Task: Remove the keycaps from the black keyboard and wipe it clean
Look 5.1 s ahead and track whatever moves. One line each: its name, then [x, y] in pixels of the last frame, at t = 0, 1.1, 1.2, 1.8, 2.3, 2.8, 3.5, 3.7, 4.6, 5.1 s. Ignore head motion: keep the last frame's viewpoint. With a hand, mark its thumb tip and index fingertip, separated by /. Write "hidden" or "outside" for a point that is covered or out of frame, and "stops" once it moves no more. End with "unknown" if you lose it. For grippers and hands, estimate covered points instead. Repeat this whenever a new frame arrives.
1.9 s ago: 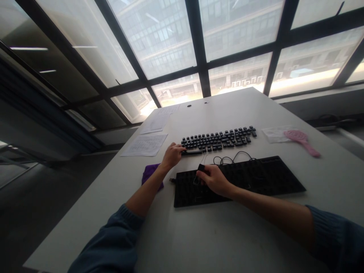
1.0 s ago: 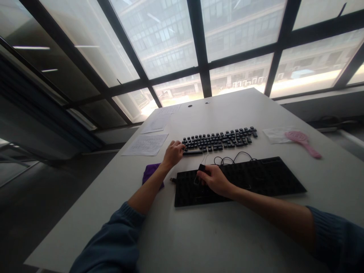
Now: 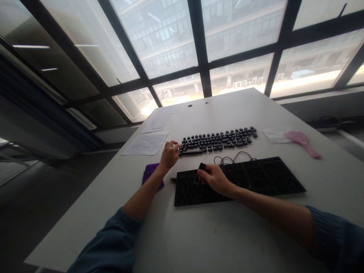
black wire keycap puller: [202, 168] [216, 166] [213, 169] [213, 169] [214, 166] [215, 165] [215, 165] [215, 165] [220, 160] [219, 160]
black keycap: hidden hidden hidden [206, 189] [206, 186] [184, 145] [191, 147] hidden hidden hidden
left hand: [177, 149]/[183, 146] [206, 196]/[209, 189] [206, 195]/[208, 189] [207, 194]/[211, 191] [203, 188]/[207, 186] [184, 148]/[186, 143] [188, 148]/[192, 148] [186, 145]/[191, 146] [211, 195]/[215, 189] [210, 191]/[215, 190]
right hand: [197, 172]/[200, 178] [210, 169]/[213, 177] [208, 173]/[212, 180] [208, 173]/[213, 180] [210, 170]/[212, 177] [210, 169]/[211, 175] [211, 168]/[212, 175] [210, 168]/[212, 175] [215, 161]/[215, 168] [214, 162]/[214, 169]

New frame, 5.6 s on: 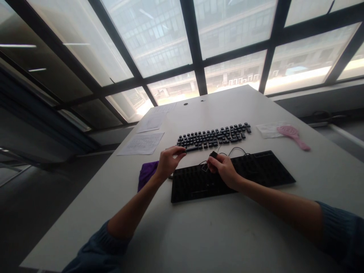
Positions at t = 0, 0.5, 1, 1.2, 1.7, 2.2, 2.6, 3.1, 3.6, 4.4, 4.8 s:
black keycap: [185, 152] [189, 144] [189, 145] hidden hidden hidden hidden hidden hidden hidden hidden
left hand: [186, 154]/[186, 151] [190, 146]/[191, 144] [189, 146]/[190, 147] [185, 142]/[186, 142] [210, 188]/[210, 182] [211, 189]/[214, 184] [210, 187]/[215, 185] [210, 187]/[214, 185] [210, 187]/[214, 185] [212, 187]/[216, 184] [209, 185]/[216, 185]

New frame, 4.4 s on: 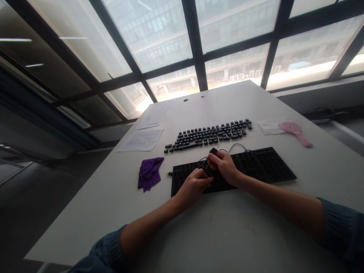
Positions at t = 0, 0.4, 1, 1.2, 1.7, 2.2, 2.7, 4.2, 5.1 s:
black keycap: [213, 180] [212, 180] [185, 138] [189, 138] [191, 141] [189, 141] [191, 140] hidden hidden
left hand: [212, 184]/[216, 181] [209, 181]/[215, 182] [185, 141]/[187, 138] [190, 139]/[191, 137] [191, 142]/[193, 140] [183, 141]/[191, 141] [182, 141]/[192, 140] [179, 143]/[185, 142] [217, 185]/[219, 181]
right hand: [209, 155]/[209, 161] [208, 155]/[209, 161] [209, 154]/[209, 160] [209, 153]/[209, 160] [209, 153]/[209, 160] [208, 154]/[208, 160] [208, 154]/[208, 160] [209, 154]/[209, 160] [214, 150]/[212, 155]

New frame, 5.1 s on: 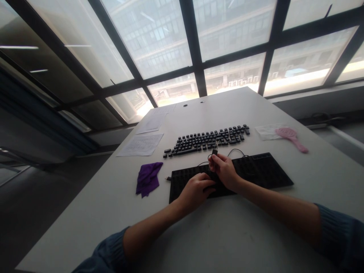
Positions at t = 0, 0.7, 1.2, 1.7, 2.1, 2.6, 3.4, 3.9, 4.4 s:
black wire keycap puller: [214, 152] [215, 152] [214, 152] [213, 152] [213, 152] [213, 152] [213, 152] [218, 145] [262, 131]
black keycap: hidden [214, 184] [192, 143] [192, 145] [193, 146] [193, 146] [192, 145] hidden hidden
left hand: [215, 190]/[217, 186] [212, 186]/[215, 184] [191, 145]/[193, 143] [193, 146]/[193, 145] [193, 146]/[194, 147] [194, 146]/[195, 147] [191, 145]/[192, 145] [182, 157]/[184, 153] [152, 166]/[153, 161]
right hand: [212, 155]/[211, 161] [212, 155]/[211, 160] [211, 155]/[210, 161] [211, 155]/[209, 162] [211, 155]/[209, 161] [210, 155]/[209, 162] [210, 156]/[209, 161] [215, 148]/[214, 152] [259, 136]/[260, 134]

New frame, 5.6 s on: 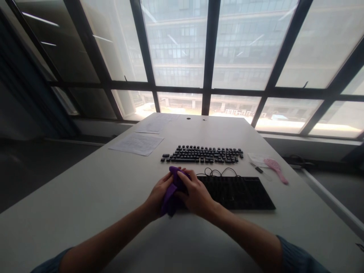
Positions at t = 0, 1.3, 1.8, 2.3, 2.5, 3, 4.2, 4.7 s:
purple cloth: [172, 190] [187, 189] [162, 190] [183, 190] [169, 191] [173, 186] [177, 190] [180, 196]
left hand: [175, 172]/[181, 169] [171, 212]/[172, 171] [171, 212]/[171, 172] [172, 211]/[172, 171] [168, 215]/[172, 172] [168, 207]/[171, 172] [168, 206]/[172, 173] [172, 198]/[179, 191]
right hand: [178, 191]/[176, 172] [196, 184]/[192, 187] [166, 194]/[164, 190] [193, 190]/[187, 189] [179, 193]/[173, 191] [174, 194]/[175, 193] [169, 208]/[161, 203] [202, 186]/[198, 186]

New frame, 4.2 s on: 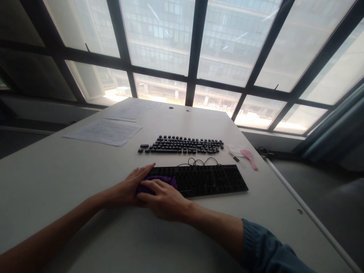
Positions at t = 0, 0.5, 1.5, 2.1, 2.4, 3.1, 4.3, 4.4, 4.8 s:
purple cloth: [158, 183] [161, 189] [151, 175] [160, 184] [158, 182] [163, 170] [163, 166] [163, 167] [152, 179]
left hand: [146, 201]/[152, 165] [151, 192]/[159, 184] [143, 170]/[143, 170] [152, 201]/[162, 194] [153, 191]/[159, 185] [150, 207]/[157, 166] [151, 198]/[154, 163] [151, 197]/[153, 162] [150, 199]/[150, 160]
right hand: [147, 202]/[138, 198] [184, 177]/[180, 178] [192, 196]/[194, 199] [196, 184]/[197, 192] [177, 191]/[172, 185] [175, 172]/[162, 165] [162, 176]/[159, 168] [161, 180]/[159, 173] [149, 193]/[146, 185]

